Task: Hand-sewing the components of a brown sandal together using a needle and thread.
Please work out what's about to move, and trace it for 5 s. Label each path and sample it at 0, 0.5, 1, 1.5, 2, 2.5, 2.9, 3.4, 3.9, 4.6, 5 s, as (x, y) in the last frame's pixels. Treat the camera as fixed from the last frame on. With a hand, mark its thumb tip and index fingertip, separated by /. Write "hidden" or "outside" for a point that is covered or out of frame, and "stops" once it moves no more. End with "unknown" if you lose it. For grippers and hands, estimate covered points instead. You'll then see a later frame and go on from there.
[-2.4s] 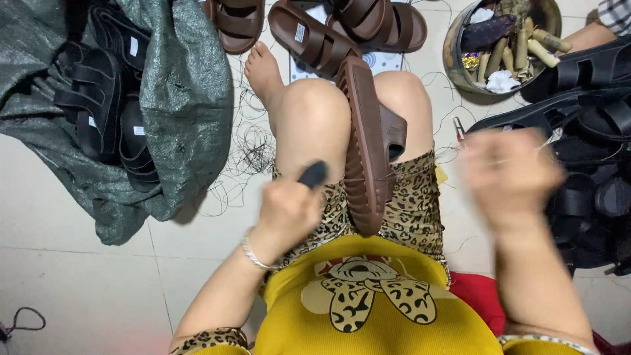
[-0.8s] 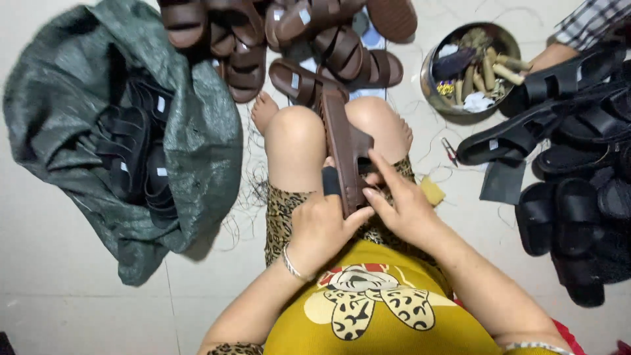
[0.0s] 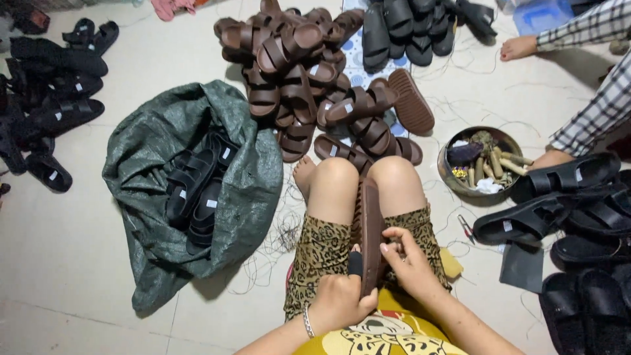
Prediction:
sewing awl: hidden hidden (396, 272) (391, 266) (384, 260) (433, 270) (423, 260) (411, 268) hidden hidden hidden
left hand: (375, 291)/(352, 295) (321, 234)/(311, 211) (370, 289)/(363, 228) (373, 285)/(363, 228) (358, 262)/(355, 268) (324, 224)/(318, 204) (345, 235)/(345, 220) (355, 262)/(356, 247) (338, 246)/(343, 233) (353, 287)/(332, 296) (293, 208)/(286, 195)
right hand: (384, 246)/(383, 237) (423, 269)/(411, 244) (406, 291)/(383, 269) (373, 267)/(382, 267) (382, 266)/(375, 248) (409, 284)/(404, 286) (404, 265)/(404, 276) (402, 263)/(399, 262) (483, 234)/(475, 219) (416, 214)/(428, 242) (447, 249)/(435, 233)

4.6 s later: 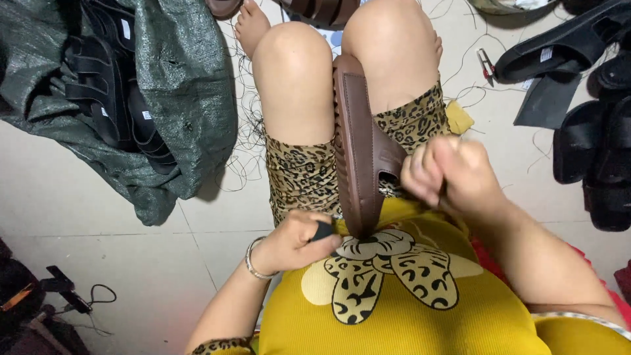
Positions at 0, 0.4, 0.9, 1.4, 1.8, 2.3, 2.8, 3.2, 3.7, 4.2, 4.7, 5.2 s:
sewing awl: hidden hidden (398, 188) (387, 177) (383, 184) (499, 184) (456, 204) (443, 204) (429, 202) (590, 90) (440, 177) (420, 178)
dark brown thread: hidden hidden hidden hidden hidden (420, 182) (401, 202) (393, 199) (386, 196) hidden hidden hidden
left hand: (339, 239)/(317, 253) (232, 157)/(214, 138) (358, 213)/(346, 148) (361, 205)/(345, 147) (329, 206)/(328, 199) (324, 177)/(325, 159) (280, 162)/(272, 142) (328, 186)/(331, 169) (339, 197)/(342, 182) (281, 175)/(290, 166) (361, 244)/(374, 227) (346, 225)/(325, 244)
right hand: (425, 144)/(441, 187) (465, 162)/(448, 138) (417, 203)/(383, 187) (384, 207)/(372, 180) (384, 192)/(372, 167) (499, 192)/(465, 160) (437, 210)/(429, 208) (410, 218)/(401, 219) (398, 212)/(389, 220) (560, 101)/(544, 107) (422, 188)/(415, 147) (423, 144)/(432, 185)

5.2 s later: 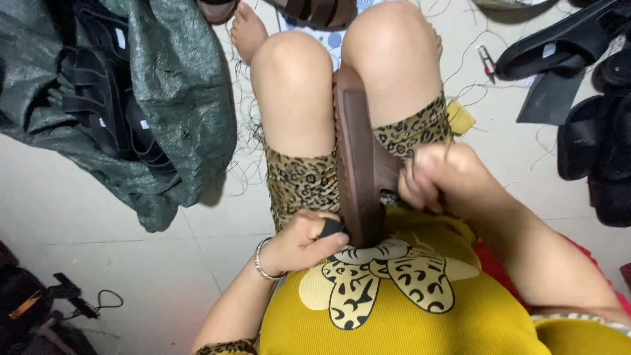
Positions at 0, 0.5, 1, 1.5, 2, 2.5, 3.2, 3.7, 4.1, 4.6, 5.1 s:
brown sandal: (361, 158) (361, 158) (360, 146) (364, 147) stops
sewing awl: (422, 187) (399, 189) (402, 184) (391, 184) (501, 189) (445, 195) (467, 157) (462, 171) (452, 200) (422, 187) (401, 177)
dark brown thread: hidden hidden hidden hidden (418, 187) (391, 187) hidden hidden hidden hidden hidden
left hand: (346, 235)/(326, 254) (342, 203)/(321, 147) (361, 212)/(343, 145) (328, 202)/(335, 190) (309, 184)/(300, 157) (276, 169)/(267, 146) (308, 188)/(309, 171) (339, 206)/(314, 231) (355, 214)/(313, 219) (231, 163)/(233, 147) (360, 208)/(350, 140)
right hand: (424, 158)/(433, 199) (420, 207)/(384, 187) (430, 206)/(379, 182) (388, 196)/(380, 171) (499, 204)/(464, 161) (410, 215)/(403, 192) (440, 142)/(443, 144) (425, 171)/(419, 134) (428, 196)/(401, 213) (491, 137)/(497, 101) (419, 193)/(385, 176)

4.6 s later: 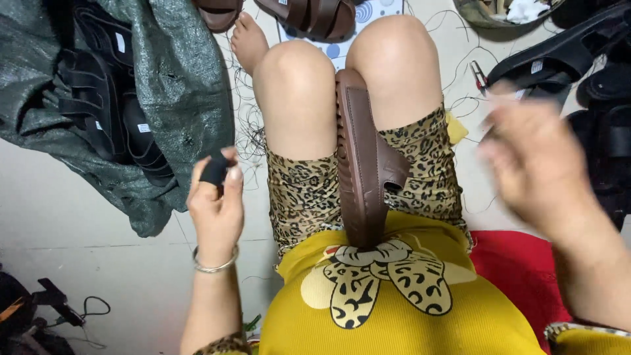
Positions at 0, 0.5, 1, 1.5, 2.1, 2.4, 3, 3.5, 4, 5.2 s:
sewing awl: (421, 194) (399, 185) (399, 187) (398, 188) (403, 188) (409, 180) (369, 182) (410, 189) (433, 221) (465, 211)
dark brown thread: hidden hidden hidden hidden hidden hidden hidden hidden (398, 233) (394, 200)
left hand: (234, 170)/(235, 154) (360, 215)/(351, 149) (359, 208)/(327, 139) (357, 206)/(364, 183) (341, 196)/(324, 163) (362, 207)/(355, 171) (355, 205)/(346, 165) (348, 203)/(346, 154) (292, 179)/(275, 148) (241, 165)/(234, 145)
right hand: (485, 147)/(489, 114) (416, 201)/(384, 184) (361, 189)/(379, 184) (412, 197)/(396, 168) (405, 197)/(378, 179) (422, 210)/(382, 177) (378, 186)/(383, 179) (440, 195)/(414, 172) (429, 230)/(431, 230) (426, 216)/(422, 224)

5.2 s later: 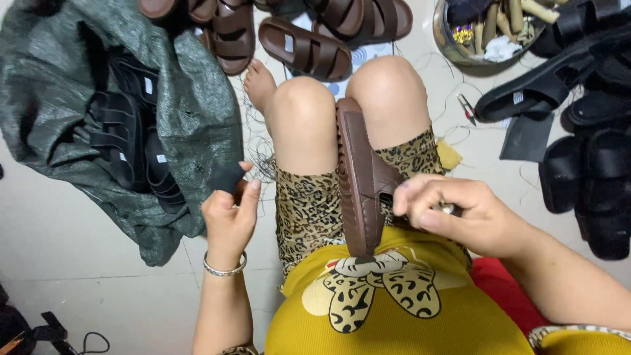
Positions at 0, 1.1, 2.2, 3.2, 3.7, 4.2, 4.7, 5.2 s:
sewing awl: (446, 208) hidden hidden (401, 195) (394, 191) (389, 189) (362, 184) (406, 189)
left hand: (251, 181)/(246, 163) (289, 189)/(282, 166) (292, 186)/(293, 175) (346, 211)/(312, 222) (260, 184)/(261, 171) (352, 221)/(340, 147) (350, 214)/(323, 161) (338, 194)/(345, 184)
right hand: (412, 214)/(411, 223) (395, 218)/(399, 186) (393, 192)/(402, 198) (415, 213)/(404, 223) (467, 133)/(468, 100) (403, 206)/(372, 186) (367, 191)/(364, 181) (436, 204)/(402, 178)

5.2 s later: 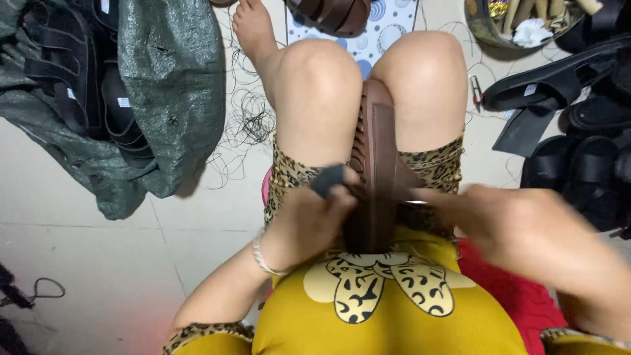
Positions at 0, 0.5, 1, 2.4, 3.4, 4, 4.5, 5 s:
sewing awl: (422, 202) (418, 247) hidden hidden (392, 188) (484, 193) (468, 189) hidden
dark brown thread: hidden hidden hidden (441, 73) (430, 66) (439, 64) (446, 69) hidden
left hand: (345, 195)/(354, 183) (309, 187)/(309, 167) (240, 162)/(235, 159) (279, 171)/(267, 145) (352, 211)/(344, 172) (331, 182)/(323, 154) (331, 190)/(327, 160) (245, 169)/(243, 144)
right hand: (451, 225)/(421, 190) (420, 244)/(415, 245) (564, 103)/(552, 107) (443, 188)/(421, 165) (387, 196)/(382, 171) (459, 211)/(437, 179) (426, 195)/(411, 178) unknown

